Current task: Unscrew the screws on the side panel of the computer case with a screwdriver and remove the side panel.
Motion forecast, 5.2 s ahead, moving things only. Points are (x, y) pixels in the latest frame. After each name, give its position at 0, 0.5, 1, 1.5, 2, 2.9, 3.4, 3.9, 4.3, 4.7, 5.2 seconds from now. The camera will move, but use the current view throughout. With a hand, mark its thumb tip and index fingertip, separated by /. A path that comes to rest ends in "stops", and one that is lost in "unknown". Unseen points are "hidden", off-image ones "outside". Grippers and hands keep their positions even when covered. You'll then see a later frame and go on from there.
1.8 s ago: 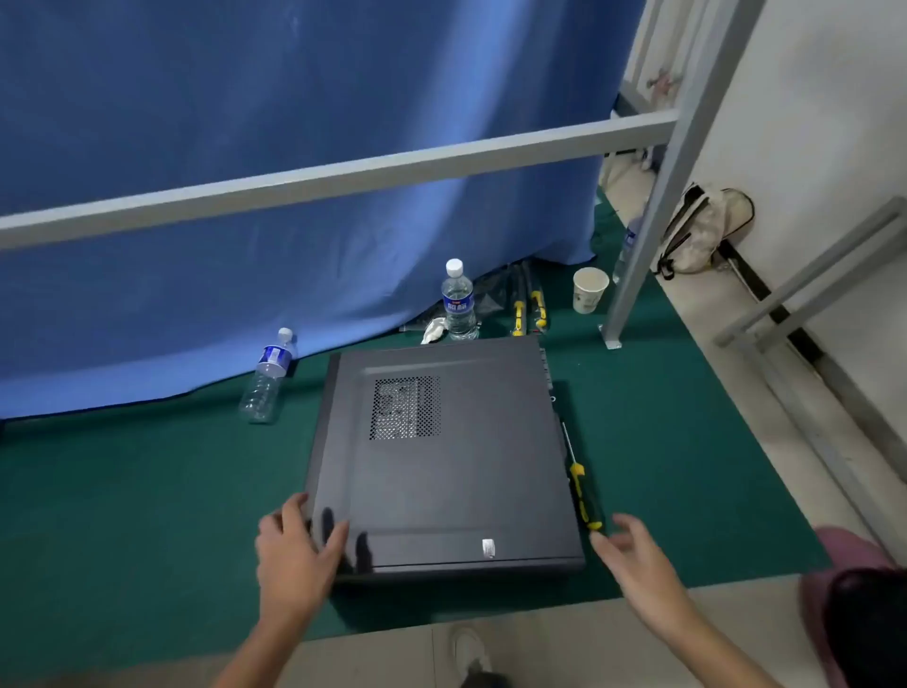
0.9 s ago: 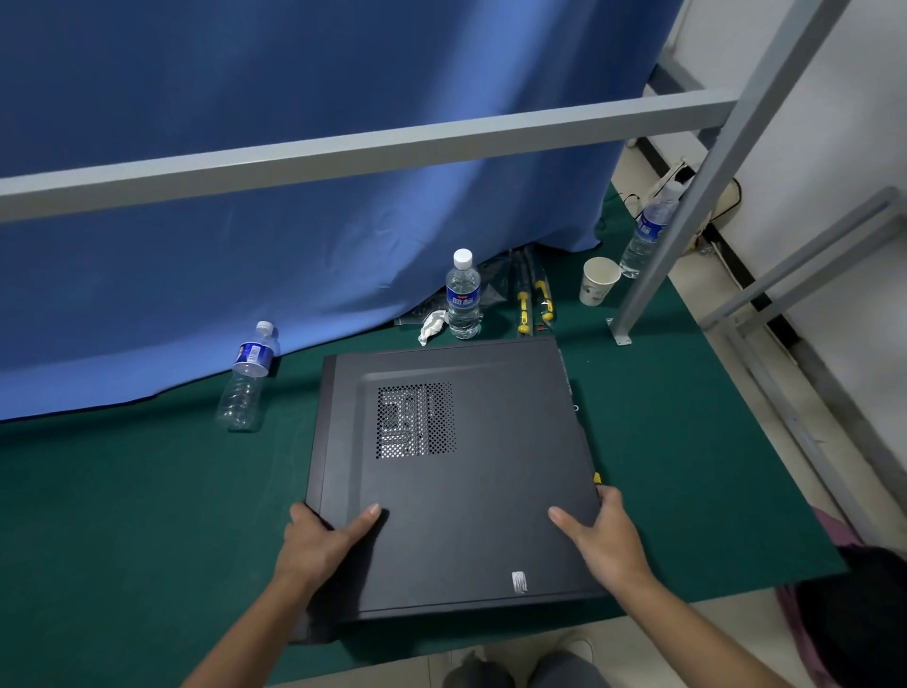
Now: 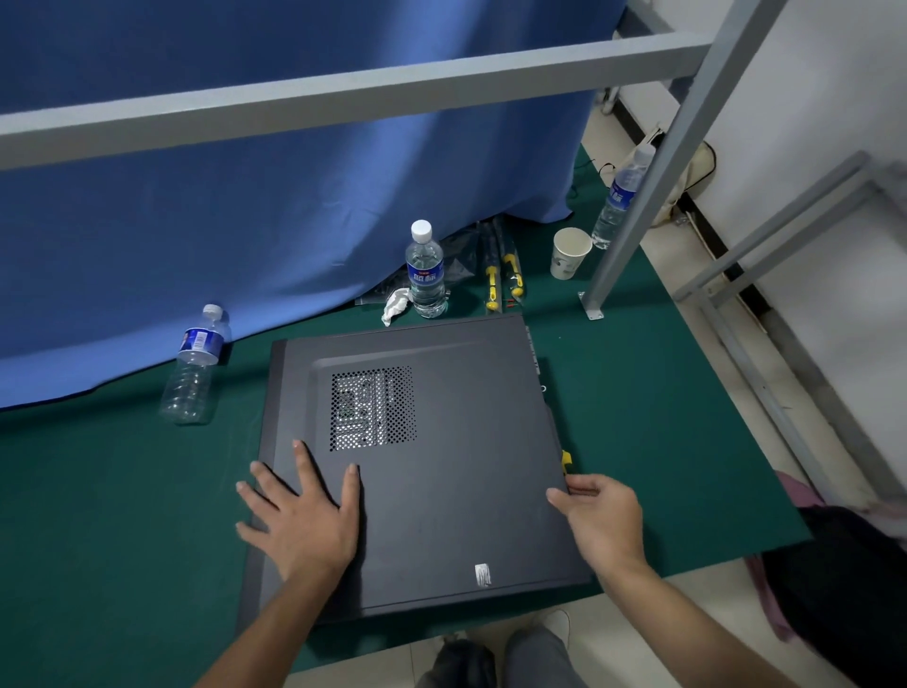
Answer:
yellow and green screwdriver: (567, 460) (567, 460) (567, 460) (572, 464) (647, 478) (658, 487) (652, 481) stops
left hand: (349, 467)/(295, 446) (349, 471)/(296, 452) (349, 471)/(297, 452) (513, 462)/(471, 426) (533, 462)/(481, 431) stops
right hand: (547, 492)/(560, 483) (520, 355)/(518, 334) (585, 417)/(583, 401) (590, 500)/(587, 479) (675, 480)/(664, 484) (679, 468)/(676, 482) (672, 458)/(669, 481) (680, 461)/(675, 481) (679, 457)/(678, 471) stops

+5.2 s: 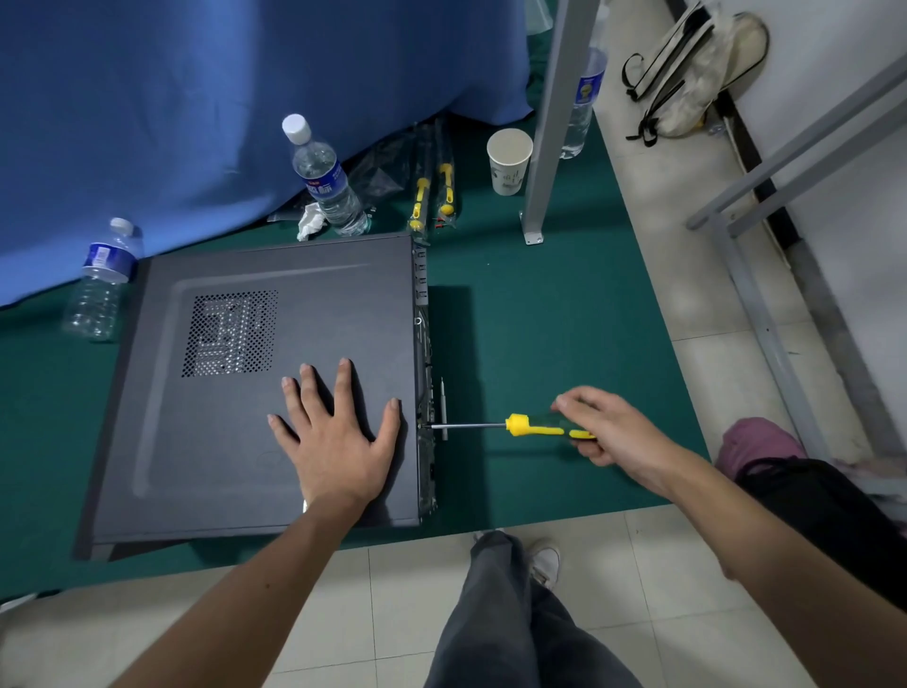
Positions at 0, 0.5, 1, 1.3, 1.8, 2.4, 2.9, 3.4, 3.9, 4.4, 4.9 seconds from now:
yellow and green screwdriver: (520, 424) (519, 416) (520, 426) (520, 426) (521, 431) (522, 419) (522, 422) (523, 417) (547, 392) (480, 346) (472, 322)
small silver screw: (429, 427) (429, 427) (430, 427) (431, 426) (433, 426) (432, 425) (431, 424) (435, 403) (439, 383) (454, 376) (461, 357)
left hand: (386, 400)/(340, 364) (387, 399)/(340, 364) (387, 399)/(341, 363) (388, 400)/(341, 365) (388, 401)/(346, 368) (409, 442)/(400, 409) (419, 427)/(425, 413) (411, 413)/(415, 417) (439, 382)/(442, 384) (452, 360)/(454, 382) (384, 301)/(364, 269)
right hand: (557, 403)/(553, 415) (557, 410)/(556, 391) (553, 401)/(555, 419) (553, 408)/(554, 413) (554, 406)/(552, 421) (561, 419)/(561, 388) (555, 414)/(554, 400) (564, 416)/(561, 387) (545, 438)/(532, 416) (456, 371)/(461, 379) (471, 341)/(477, 352)

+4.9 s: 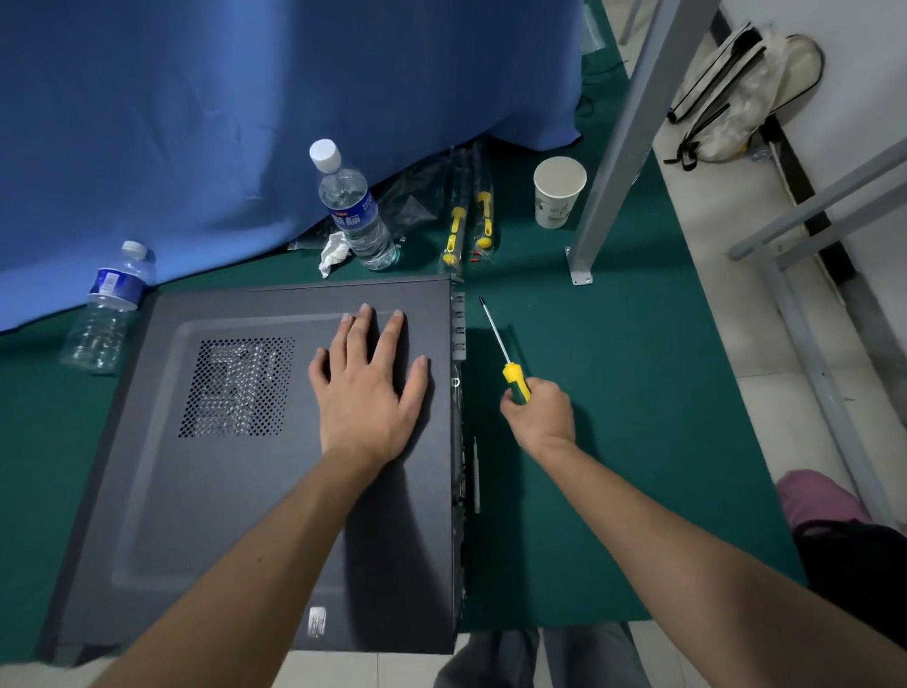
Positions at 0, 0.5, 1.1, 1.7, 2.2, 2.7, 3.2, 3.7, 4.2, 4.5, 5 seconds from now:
yellow and green screwdriver: (513, 374) (554, 402) (548, 329) (553, 325) (554, 307) (553, 293) stops
small silver screw: (502, 423) (507, 399) stops
left hand: (417, 358)/(394, 316) (422, 352)/(398, 321) (429, 335)/(406, 289) stops
right hand: (510, 396)/(518, 412) (552, 448)/(547, 421) (575, 328)/(565, 329) (579, 321)/(570, 324) (576, 305)/(569, 300) (572, 275)/(570, 291) (572, 293)/(562, 297) (586, 270)/(595, 301) (593, 273)/(594, 279) (589, 261)/(596, 298) (593, 276)/(596, 268)

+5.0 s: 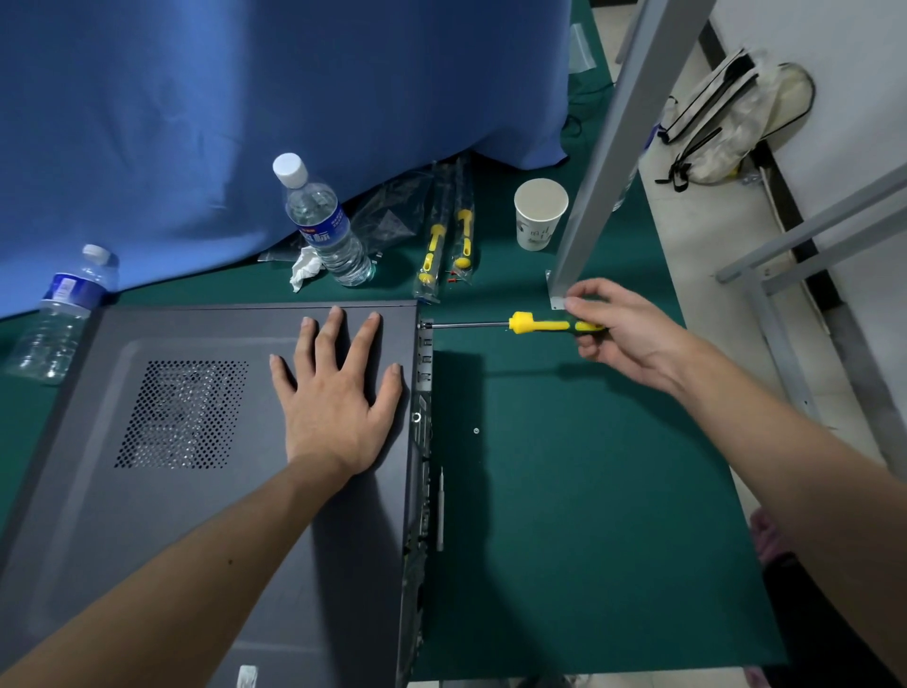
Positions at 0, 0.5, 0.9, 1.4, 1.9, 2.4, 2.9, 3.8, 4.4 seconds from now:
left hand: (390, 365)/(369, 316) (390, 365)/(370, 315) (391, 364)/(370, 315) (390, 366)/(369, 317) (390, 365)/(369, 316) (390, 365)/(368, 315) (390, 366)/(368, 317) (423, 337)/(422, 324) (421, 334)/(418, 324)

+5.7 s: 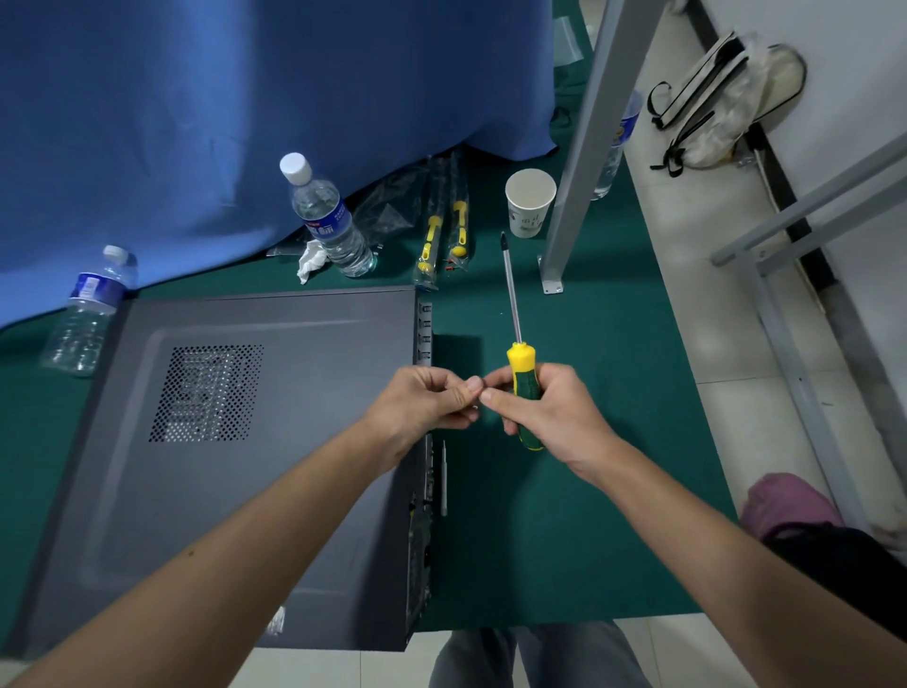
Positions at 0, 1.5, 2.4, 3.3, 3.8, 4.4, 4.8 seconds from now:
yellow and green screwdriver: (522, 356) (474, 455) (437, 514) stops
small silver screw: (480, 389) hidden (474, 412) stops
left hand: (480, 385)/(476, 406) (392, 401)/(381, 358) (374, 390)/(382, 365) (163, 412)/(108, 401) (153, 413)/(112, 399) (166, 420)/(94, 414) (174, 420)/(94, 417)
right hand: (483, 391)/(486, 386) (465, 475)/(477, 484) (389, 422)/(420, 447) (365, 403)/(411, 423) (360, 406)/(394, 425) (389, 384)/(428, 415) (400, 383)/(416, 445)

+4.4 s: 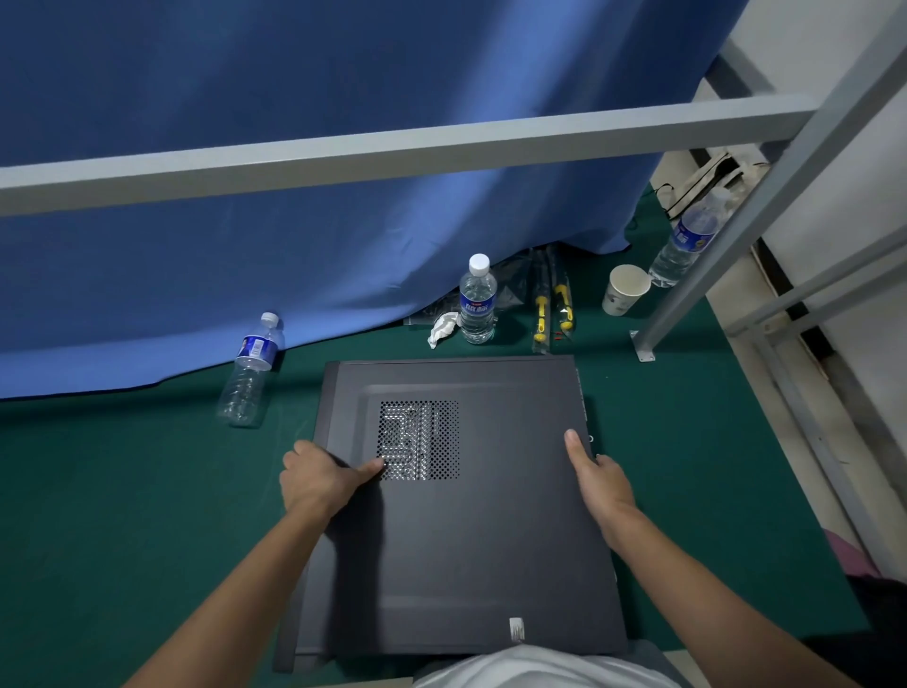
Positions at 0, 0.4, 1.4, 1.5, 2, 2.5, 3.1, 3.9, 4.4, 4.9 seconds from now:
dark gray vented side panel: (459, 495) (461, 494) (500, 493) (499, 493) (519, 493) (522, 475) (698, 413) outside outside outside
left hand: (379, 463)/(309, 458) (386, 463)/(311, 460) (403, 460)/(361, 441) (399, 466)/(361, 451) (420, 475)/(386, 471) (410, 426)/(395, 433) (454, 356)/(470, 330) (620, 338)/(454, 281) outside (798, 501)/(890, 585)
right hand: (569, 434)/(580, 462) (579, 433)/(600, 483) (608, 430)/(612, 456) (604, 437)/(611, 447) (619, 446)/(633, 448) (636, 414)/(641, 413) outside outside outside unknown

